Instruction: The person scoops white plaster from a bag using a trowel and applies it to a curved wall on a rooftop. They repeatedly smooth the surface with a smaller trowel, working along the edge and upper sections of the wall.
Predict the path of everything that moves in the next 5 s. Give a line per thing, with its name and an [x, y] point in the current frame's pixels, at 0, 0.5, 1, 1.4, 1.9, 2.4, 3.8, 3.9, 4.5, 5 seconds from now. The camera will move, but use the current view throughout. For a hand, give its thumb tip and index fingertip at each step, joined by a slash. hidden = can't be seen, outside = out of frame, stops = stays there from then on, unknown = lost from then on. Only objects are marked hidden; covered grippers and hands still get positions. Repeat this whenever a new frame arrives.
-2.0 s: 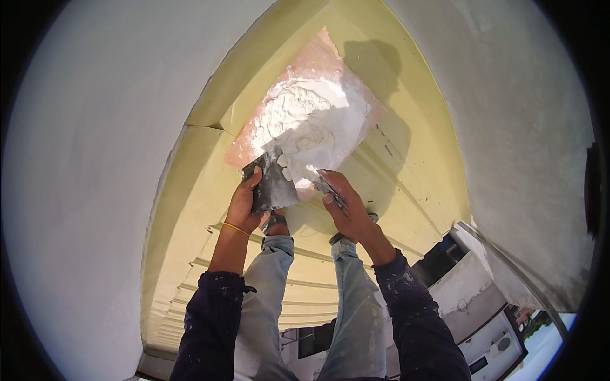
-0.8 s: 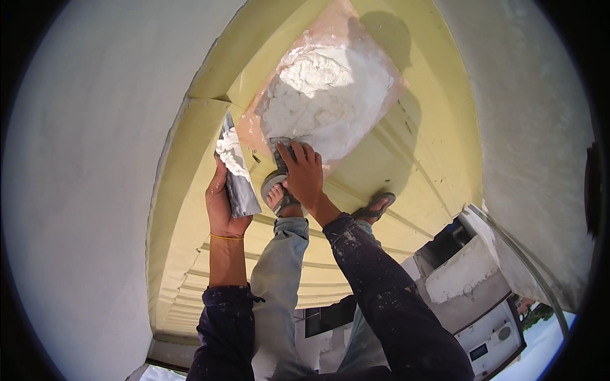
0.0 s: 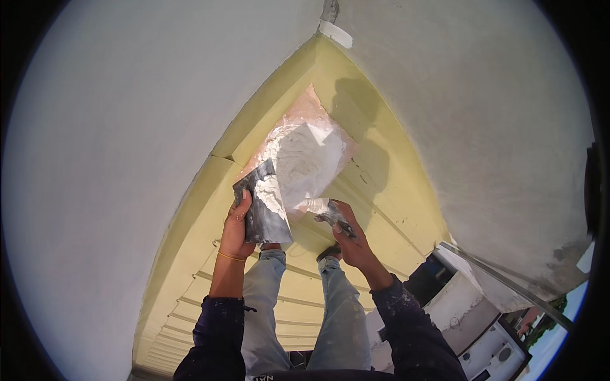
large steel plastering blade: [264, 203] [437, 313] hidden hidden [132, 274] [130, 275] outside hidden hidden hidden
small steel plastering blade: [329, 214] [520, 279] hidden hidden hidden hidden hidden hidden hidden hidden
left hand: [246, 190]/[257, 183] [456, 291]/[447, 187] unknown
right hand: [330, 228]/[327, 205] [487, 304]/[500, 341] unknown

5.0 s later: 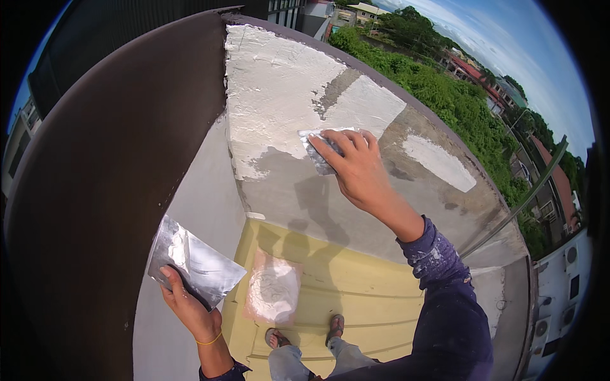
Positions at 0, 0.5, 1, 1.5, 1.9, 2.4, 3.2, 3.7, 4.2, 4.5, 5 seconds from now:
large steel plastering blade: [193, 263] [210, 307] [221, 309] [221, 313] [228, 313] [222, 320] [231, 321] [253, 299] [281, 270] [319, 251] [385, 248]
small steel plastering blade: [327, 150] [352, 85] [327, 100] [347, 125] [359, 89] [309, 156] [326, 131] [307, 207] [324, 245] [380, 223] [430, 248]
left hand: [162, 268]/[173, 258] [185, 305]/[194, 299] [197, 307]/[204, 301] [200, 309]/[197, 303] [206, 310]/[212, 304] [199, 318]/[207, 313] [212, 317]/[214, 313] [235, 293]/[248, 286] [263, 259]/[282, 251] [295, 243]/[309, 233] [368, 230]/[377, 225]
right hand: [340, 167]/[315, 144] [350, 98]/[341, 73] [322, 114]/[316, 90] [347, 139]/[336, 115] [349, 108]/[351, 79] [310, 167]/[300, 150] [317, 145]/[319, 122] [315, 224]/[301, 204] [341, 261]/[316, 257] [390, 240]/[378, 221] [414, 272]/[435, 240]

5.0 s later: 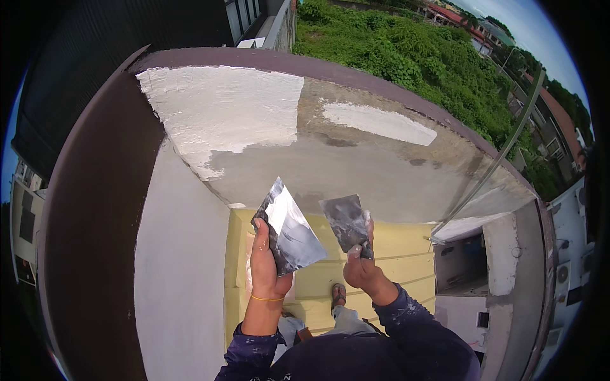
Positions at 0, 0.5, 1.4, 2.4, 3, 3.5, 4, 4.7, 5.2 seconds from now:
large steel plastering blade: [288, 230] [329, 271] [293, 261] [188, 207] [219, 279] [228, 282] [228, 291] [242, 236] [237, 275]
small steel plastering blade: [347, 224] [379, 209] [350, 198] [298, 204] [322, 99] [321, 92] [309, 147] [291, 185] [311, 93]
left hand: [260, 217]/[280, 208] [306, 242]/[324, 243] [274, 252]/[284, 250] [165, 210]/[178, 202] [200, 275]/[208, 272] [208, 278]/[218, 275] [210, 286]/[219, 284] [226, 223]/[240, 215] [223, 268]/[235, 261]
right hand: [337, 248]/[346, 216] [386, 183]/[371, 196] [362, 209]/[356, 185] [304, 220]/[287, 195] [323, 118]/[313, 90] [319, 112]/[313, 85] [313, 154]/[299, 143] [307, 198]/[282, 185] [313, 114]/[302, 86]

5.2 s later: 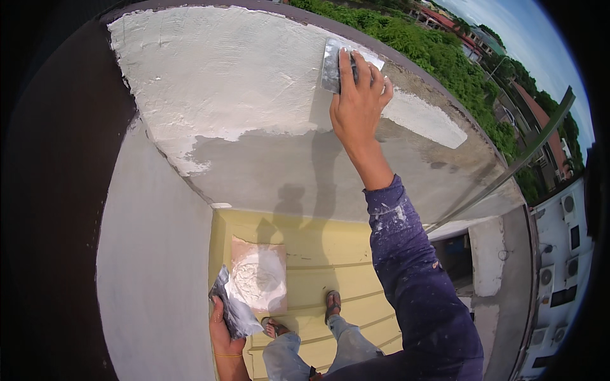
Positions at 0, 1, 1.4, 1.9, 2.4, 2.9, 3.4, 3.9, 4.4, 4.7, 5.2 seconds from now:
large steel plastering blade: [234, 304] [293, 258] [284, 213] [229, 282] [231, 306] [234, 305] [274, 271] [258, 271] [239, 308] [254, 290] [245, 317]
small steel plastering blade: [350, 68] [334, 245] [356, 223] [383, 88] [386, 84] [352, 114] [328, 204] [378, 103] [333, 136] [324, 190] [289, 284]
left hand: [215, 296]/[229, 285] [265, 236]/[289, 227] [256, 205]/[266, 203] [200, 279]/[208, 270] [207, 304]/[214, 296] [213, 303]/[218, 295] [254, 261]/[270, 256] [233, 257]/[252, 245] [222, 300]/[236, 289] [237, 282]/[252, 277] [232, 311]/[242, 306]
right hand: [345, 95]/[341, 55] [353, 260]/[319, 265] [385, 239]/[340, 239] [381, 112]/[372, 76] [378, 107]/[376, 71] [351, 125]/[338, 106] [340, 222]/[320, 207] [376, 127]/[368, 95] [337, 146]/[321, 131] [326, 203]/[315, 185] [302, 291]/[283, 287]

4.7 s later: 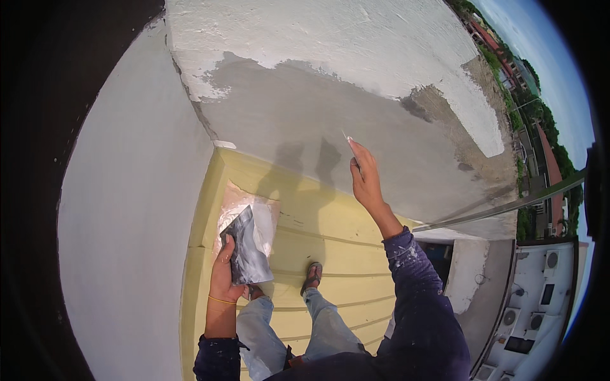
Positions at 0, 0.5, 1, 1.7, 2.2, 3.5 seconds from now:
large steel plastering blade: [246, 248] [225, 274] [222, 292] [224, 286] [229, 283] [260, 277]
small steel plastering blade: [353, 152] [280, 246] [238, 264] [242, 263] [252, 258] [328, 242]
left hand: [229, 235]/[246, 231] [213, 265]/[224, 261] [212, 292]/[218, 288] [213, 285]/[221, 282] [215, 280]/[223, 278] [231, 264]/[252, 244]
right hand: [351, 167]/[345, 144] [292, 257]/[273, 249] [246, 272]/[236, 263] [249, 269]/[240, 260] [258, 267]/[247, 258] [340, 258]/[316, 252]

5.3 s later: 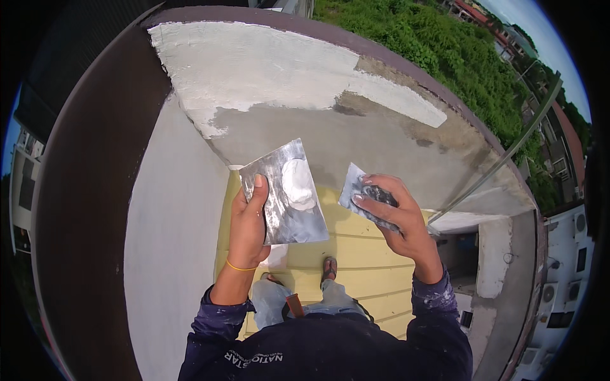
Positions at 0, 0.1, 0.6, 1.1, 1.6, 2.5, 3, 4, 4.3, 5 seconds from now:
large steel plastering blade: [284, 195] [288, 182] [256, 148] [235, 228] [233, 234] [285, 191] [254, 220] [300, 184] [302, 181] [261, 144]
small steel plastering blade: [370, 197] [352, 189] [328, 191] [370, 80] [368, 73] [312, 199] [364, 77] [336, 185] [360, 169] [354, 165]
left hand: [260, 176]/[277, 172] [262, 163]/[277, 161] [226, 140]/[239, 136] [214, 219]/[222, 217] [214, 226]/[222, 225] [271, 182]/[289, 182] [238, 207]/[255, 201] [280, 170]/[299, 169] [284, 155]/[304, 156] [236, 136]/[248, 134]
right hand: [373, 218]/[357, 198] [373, 218]/[337, 205] [353, 206]/[318, 191] [368, 100]/[361, 70] [362, 89]/[359, 61] [318, 207]/[297, 202] [365, 98]/[359, 69] [332, 204]/[329, 184] [371, 193]/[342, 178] [374, 177]/[347, 161]

